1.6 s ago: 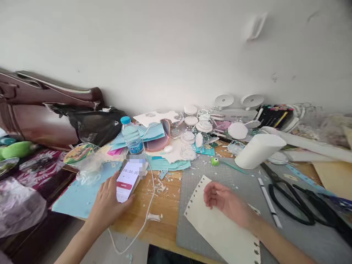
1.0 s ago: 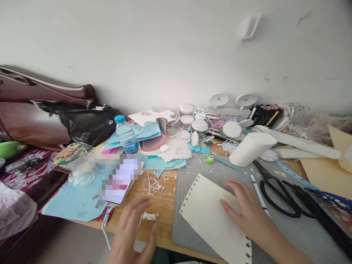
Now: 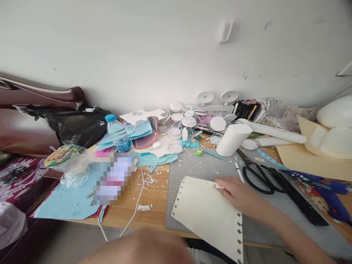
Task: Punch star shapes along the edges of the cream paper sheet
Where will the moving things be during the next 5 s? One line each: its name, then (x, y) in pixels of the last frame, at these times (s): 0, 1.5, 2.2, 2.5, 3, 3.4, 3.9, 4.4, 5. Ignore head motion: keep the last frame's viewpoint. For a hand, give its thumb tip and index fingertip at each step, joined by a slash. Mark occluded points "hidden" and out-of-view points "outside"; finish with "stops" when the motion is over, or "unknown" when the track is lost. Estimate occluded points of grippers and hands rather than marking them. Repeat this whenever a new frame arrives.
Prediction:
cream paper sheet with punched edges: (209, 215) (190, 204) (189, 205) (189, 205) (189, 204) (188, 203) (186, 201) (185, 200) (185, 207)
black utility knife: (300, 198) (300, 198) (281, 178) (287, 185) (290, 186) (318, 209) (275, 229) (270, 225) (248, 231)
right hand: (217, 186)/(219, 195) (264, 179)/(258, 178) (277, 185)/(281, 182) (285, 192)/(287, 187) (295, 195)/(302, 196) (313, 217)/(325, 218) (284, 239)/(263, 222) (272, 237)/(270, 230) (271, 257)/(249, 228)

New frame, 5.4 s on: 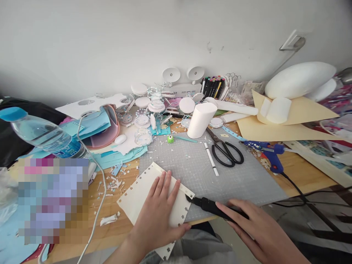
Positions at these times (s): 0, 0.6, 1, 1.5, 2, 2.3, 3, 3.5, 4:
black utility knife: (216, 208) (211, 209) (214, 202) (215, 201) (216, 200) (217, 201) (215, 199) (213, 197) (205, 190)
right hand: (232, 222)/(216, 203) (226, 218)/(210, 201) (226, 212)/(212, 195) (226, 208)/(212, 194) (229, 208)/(215, 193) (232, 210)/(217, 195) (229, 207)/(214, 193) (226, 205)/(211, 191) (215, 196)/(202, 184)

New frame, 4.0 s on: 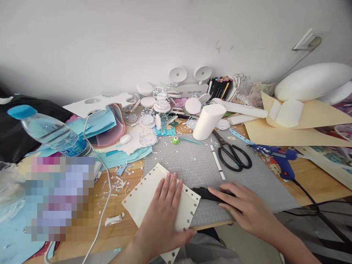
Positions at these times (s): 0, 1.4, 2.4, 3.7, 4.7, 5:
cream paper sheet with punched edges: (162, 208) (166, 216) (166, 216) (168, 222) (183, 212) (182, 208)
black utility knife: (212, 194) (199, 190) (196, 187) (223, 175) stops
thin cream paper strip: hidden hidden hidden (190, 180) (120, 172) (120, 172)
left hand: (197, 235)/(184, 182) (186, 220)/(180, 181) (187, 220)/(177, 178) (173, 177)/(175, 181) (156, 190)/(160, 173) (176, 189)/(177, 167)
right hand: (222, 201)/(209, 188) (212, 196)/(197, 184) (207, 192)/(193, 180) (216, 193)/(212, 184) (212, 183)/(211, 190) (196, 172)/(198, 177)

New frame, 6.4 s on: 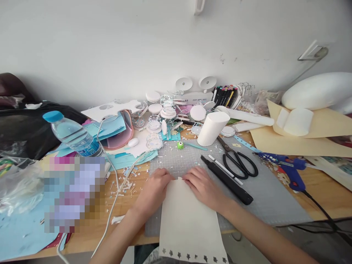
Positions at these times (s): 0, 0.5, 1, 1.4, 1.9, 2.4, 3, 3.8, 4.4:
cream paper sheet with punched edges: (190, 219) (190, 221) (190, 223) (190, 222) (197, 223) (189, 220) (181, 220) (171, 214) (172, 214)
left hand: (167, 180)/(176, 183) (171, 190)/(174, 186) (178, 197)/(180, 183) (179, 199)/(179, 182) (196, 206)/(186, 182) (204, 219)/(186, 184) (199, 219)/(188, 183) (185, 210)/(183, 181) (191, 206)/(181, 177)
right hand: (186, 181)/(183, 182) (187, 186)/(183, 185) (189, 191)/(181, 185) (197, 189)/(191, 188) (198, 190)/(191, 188) (204, 199)/(191, 189) (214, 198)/(200, 191) (211, 217)/(200, 208) (232, 192)/(231, 185)

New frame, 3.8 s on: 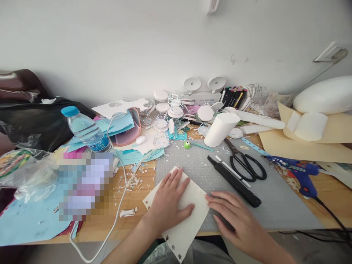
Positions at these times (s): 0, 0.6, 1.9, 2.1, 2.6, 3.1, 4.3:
black utility knife: (235, 183) (236, 182) (233, 221) (234, 213) (233, 210) (231, 203) (200, 174)
left hand: (192, 208)/(190, 179) (197, 204)/(188, 175) (202, 212)/(204, 186) (201, 213)/(204, 186) (201, 213)/(204, 187) (201, 214)/(201, 184) (202, 215)/(200, 182)
right hand: (218, 216)/(207, 207) (240, 193)/(240, 186) (250, 235)/(233, 213) (248, 226)/(234, 205) (247, 220)/(232, 200) (245, 212)/(230, 196) (208, 178)/(197, 168)

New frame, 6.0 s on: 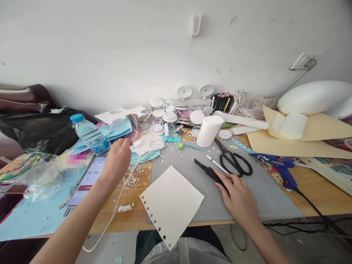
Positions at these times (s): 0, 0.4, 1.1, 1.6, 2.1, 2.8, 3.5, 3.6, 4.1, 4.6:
cream paper sheet with punched edges: (172, 204) (172, 204) (173, 205) (173, 165) (170, 191) (181, 207) stops
black utility knife: (213, 175) (213, 175) (212, 174) (212, 171) (213, 174) (224, 176) stops
paper strip with punched holes: (135, 144) (137, 148) (129, 161) stops
left hand: (126, 150)/(134, 149) (130, 154)/(137, 155) (171, 182)/(177, 169) (160, 167)/(159, 168) (180, 228)/(179, 236) (162, 178)/(167, 181) (168, 189)/(172, 184) (168, 190)/(171, 184) (179, 196)/(177, 182) (184, 206)/(177, 182)
right hand: (219, 183)/(214, 169) (219, 183)/(214, 170) (218, 183)/(214, 170) (220, 182)/(216, 169) (220, 181)/(216, 169) (188, 178)/(182, 170) (185, 184)/(180, 182) (185, 184)/(179, 182) (187, 192)/(178, 183) (200, 193)/(186, 181)

